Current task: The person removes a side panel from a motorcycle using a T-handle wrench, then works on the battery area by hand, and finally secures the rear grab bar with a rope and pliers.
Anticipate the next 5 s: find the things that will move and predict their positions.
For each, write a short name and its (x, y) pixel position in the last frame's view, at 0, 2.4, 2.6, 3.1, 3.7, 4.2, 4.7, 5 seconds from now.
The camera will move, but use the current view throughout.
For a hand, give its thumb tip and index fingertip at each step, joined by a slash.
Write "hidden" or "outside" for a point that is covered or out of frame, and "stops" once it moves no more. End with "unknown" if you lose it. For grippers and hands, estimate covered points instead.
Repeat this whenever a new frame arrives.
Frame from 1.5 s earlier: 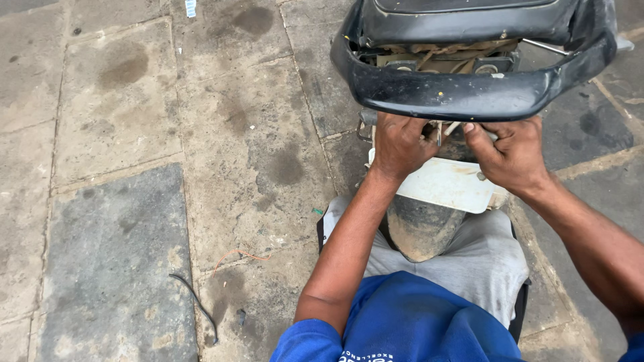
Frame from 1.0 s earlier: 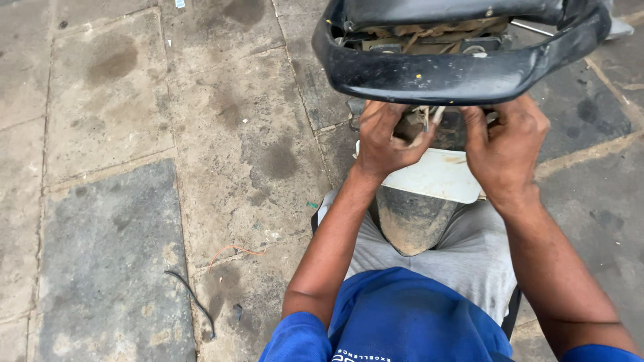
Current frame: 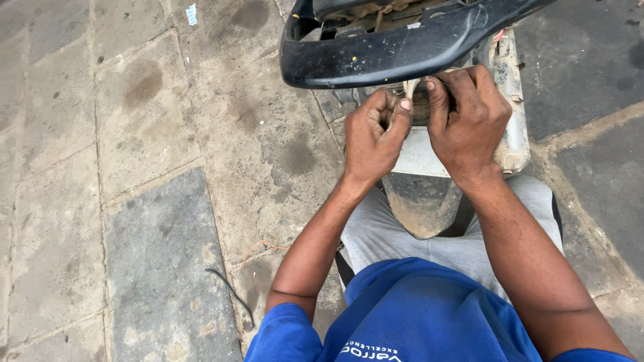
dusty wire bundle with connectors: (411, 89) (383, 100) (391, 95) (445, 70) (424, 82) (429, 83) (413, 94) (424, 85)
long grey sheathed cable: hidden hidden hidden (415, 136) hidden hidden (394, 107) (453, 107)
left hand: (408, 102)/(402, 119) (406, 44)/(402, 44) (394, 36)/(395, 32) (297, 117)/(294, 95) (422, 111)/(398, 80) (402, 112)/(396, 106) (389, 130)/(401, 131) (448, 142)/(436, 133)
right hand: (428, 77)/(439, 84) (398, 105)/(398, 101) (412, 94)/(416, 74) (494, 51)/(481, 50) (485, 58)/(476, 48) (497, 53)/(495, 55) (404, 109)/(428, 67) (411, 93)/(433, 72)

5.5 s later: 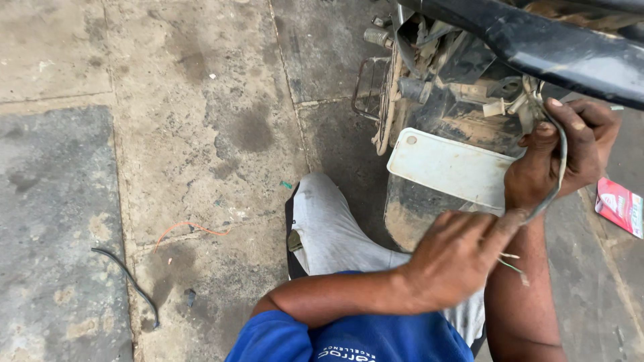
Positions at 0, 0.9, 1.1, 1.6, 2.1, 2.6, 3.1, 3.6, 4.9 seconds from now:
dusty wire bundle with connectors: (525, 102) (496, 115) (486, 113) (503, 113) (521, 112) (503, 111) (489, 109) (487, 112) (492, 87)
long grey sheathed cable: (558, 179) (359, 133) (372, 139) (432, 149) hidden hidden hidden hidden hidden
left hand: (499, 244)/(513, 206) (275, 146)/(281, 137) (311, 134)/(317, 133) (347, 101)/(347, 93) (504, 128)/(533, 97) (481, 114)/(505, 97) (477, 102)/(482, 99) (476, 105)/(470, 105) (479, 96)/(469, 88)
right hand: (545, 122)/(549, 108) (516, 116)/(538, 110) (522, 113)/(536, 103) (498, 126)/(512, 117) (524, 117)/(538, 98) (522, 116)/(526, 112) (503, 125)/(512, 118) (521, 107)/(523, 110) (502, 100)/(509, 99)

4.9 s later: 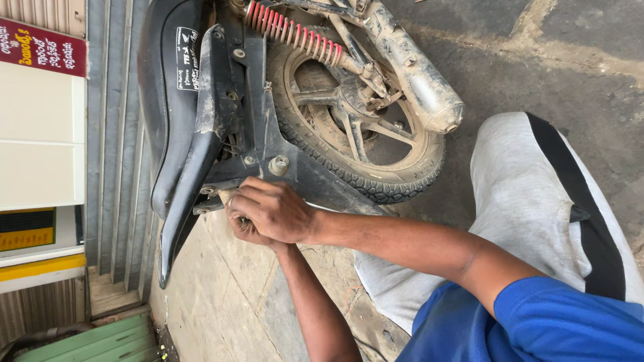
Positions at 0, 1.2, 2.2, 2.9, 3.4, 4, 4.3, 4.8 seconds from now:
green-handled needle-nose pliers: hidden hidden hidden (303, 141) (263, 165) (262, 166) (263, 175) (271, 220)
dusty wire bundle with connectors: (233, 204) (213, 212) (223, 181) (229, 177) (229, 184) (225, 195) (233, 185) (240, 185)
left hand: (252, 188)/(244, 193) (216, 213)/(228, 198) (222, 182)/(227, 171) (232, 180)/(233, 169) (226, 185)/(231, 168) (232, 198)/(231, 173) (243, 181)/(241, 173) (247, 163)/(247, 184)
right hand: (238, 212)/(237, 209) outside (469, 47)/(472, 34) (308, 165)/(315, 141) (274, 185)/(272, 153) (277, 186)/(273, 156) (268, 194)/(268, 165) (279, 235)/(281, 215)

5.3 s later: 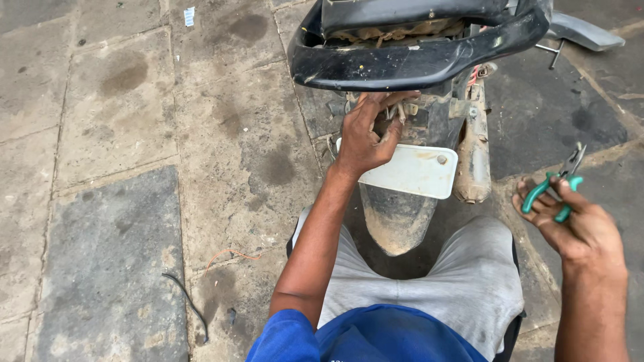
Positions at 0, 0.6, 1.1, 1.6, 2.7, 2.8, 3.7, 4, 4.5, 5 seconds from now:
green-handled needle-nose pliers: (560, 182) (467, 146) (451, 129) (457, 127) (522, 147) (576, 160) (513, 353) stops
dusty wire bundle with connectors: (394, 110) (391, 111) (390, 112) (415, 106) (394, 109) (390, 107) (349, 107) (347, 105) (343, 103) (337, 92)
left hand: (397, 119)/(395, 82) (399, 109)/(400, 100) (400, 106)/(402, 102) (433, 124)/(412, 91) (424, 103)/(407, 91) (409, 104)/(396, 82) (365, 91)/(361, 94) (371, 83)/(366, 86) (356, 90)/(345, 78) (348, 96)/(338, 83)
right hand: (566, 180)/(550, 176) (465, 172)/(482, 152) (445, 150)/(461, 135) (449, 145)/(466, 133) (522, 164)/(511, 168) (579, 173)/(557, 178) (549, 310)/(562, 317) (582, 228)/(592, 217) (381, 87)/(379, 64) (389, 77)/(392, 61)

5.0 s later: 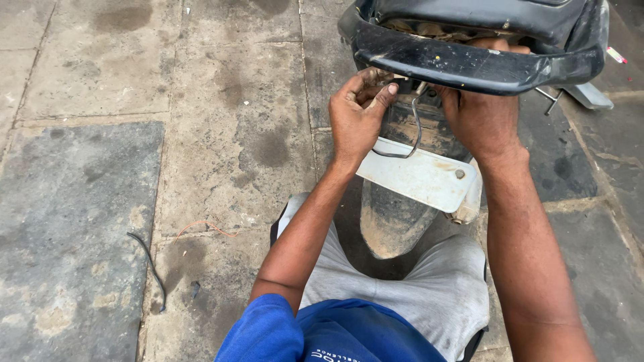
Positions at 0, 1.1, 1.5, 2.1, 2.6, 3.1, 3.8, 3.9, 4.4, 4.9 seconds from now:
dusty wire bundle with connectors: (382, 80) (425, 30) (442, 31) hidden hidden hidden hidden hidden hidden hidden
long grey sheathed cable: (417, 143) (417, 143) (417, 143) (419, 131) (463, 98) (446, 105) (426, 114) (426, 111) (407, 108) (389, 105)
left hand: (394, 88)/(386, 72) (413, 53)/(409, 40) (411, 58)/(418, 46) (393, 138)/(399, 130) (437, 71)/(438, 62) (384, 60)/(381, 59) (400, 85)/(389, 70) (412, 93)/(397, 75) (364, 52)/(368, 57) (374, 59)/(378, 65)
right hand: (439, 79)/(449, 64) (448, 64)/(458, 47) (458, 67)/(466, 56) (471, 59)/(460, 56) (457, 98)/(471, 46) (466, 68)/(472, 49) (462, 69)/(457, 56) (459, 66)/(458, 57) (463, 74)/(462, 65) (461, 76)/(464, 73)

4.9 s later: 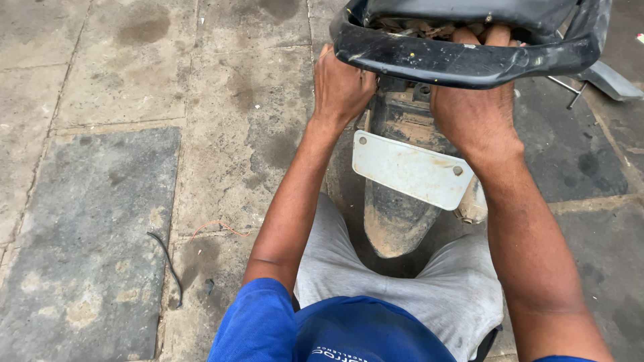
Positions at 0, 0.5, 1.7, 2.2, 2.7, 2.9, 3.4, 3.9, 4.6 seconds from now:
long grey sheathed cable: (374, 96) (359, 94) (347, 57) (356, 66) hidden hidden hidden hidden hidden
left hand: (366, 54)/(370, 60) (369, 98)/(364, 82) (368, 42)/(364, 34) (372, 52)/(371, 43) (369, 82)/(371, 56) (342, 86)/(337, 52) (338, 49)/(332, 19) (444, 18)/(427, 27) (305, 31)/(299, 33)
right hand: (451, 66)/(454, 63) (441, 72)/(442, 49) (422, 64)/(436, 57) (433, 68)/(436, 58) (438, 69)/(437, 50) (439, 73)/(437, 51) (443, 70)/(430, 64) (560, 293)/(568, 283) outside

